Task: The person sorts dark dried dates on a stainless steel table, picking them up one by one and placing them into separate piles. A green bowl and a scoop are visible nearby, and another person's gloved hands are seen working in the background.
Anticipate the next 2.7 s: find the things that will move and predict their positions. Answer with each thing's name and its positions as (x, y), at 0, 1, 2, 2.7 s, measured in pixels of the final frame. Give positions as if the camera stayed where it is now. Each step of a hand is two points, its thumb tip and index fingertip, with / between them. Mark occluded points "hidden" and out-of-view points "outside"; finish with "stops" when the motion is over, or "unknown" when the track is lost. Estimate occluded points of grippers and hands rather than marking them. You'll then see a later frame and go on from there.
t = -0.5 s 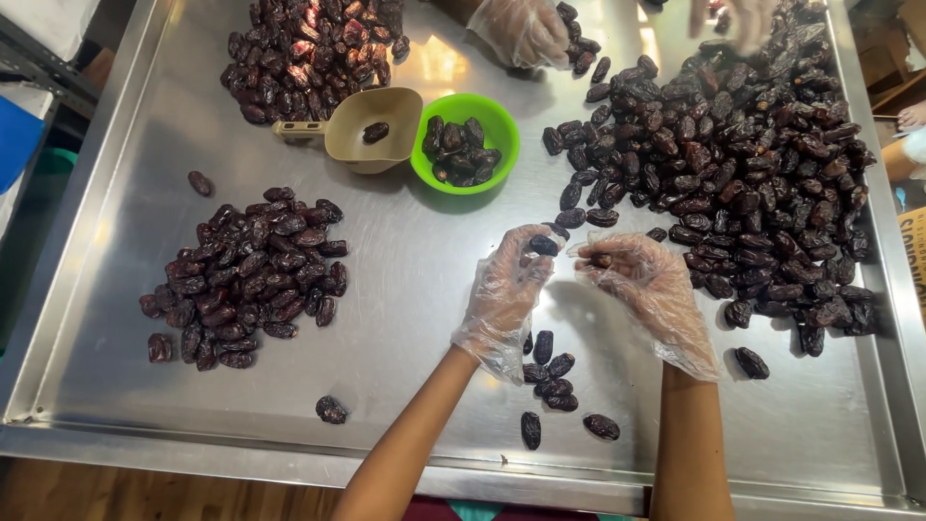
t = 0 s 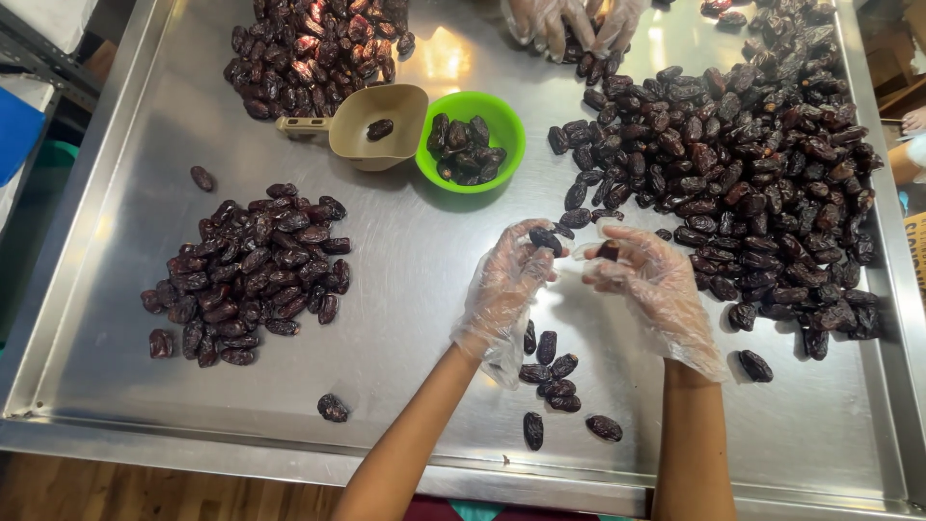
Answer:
dark dried date: (546, 240) (531, 242) (514, 269) (511, 272)
dark dried date: (608, 252) (614, 242) (642, 271) (566, 291)
left hand: (550, 250)/(550, 224) (519, 236)/(540, 240) (508, 222)/(520, 242) (516, 289)/(519, 267)
right hand: (595, 269)/(603, 228) (595, 252)/(628, 221) (633, 250)/(635, 239) (530, 311)/(545, 299)

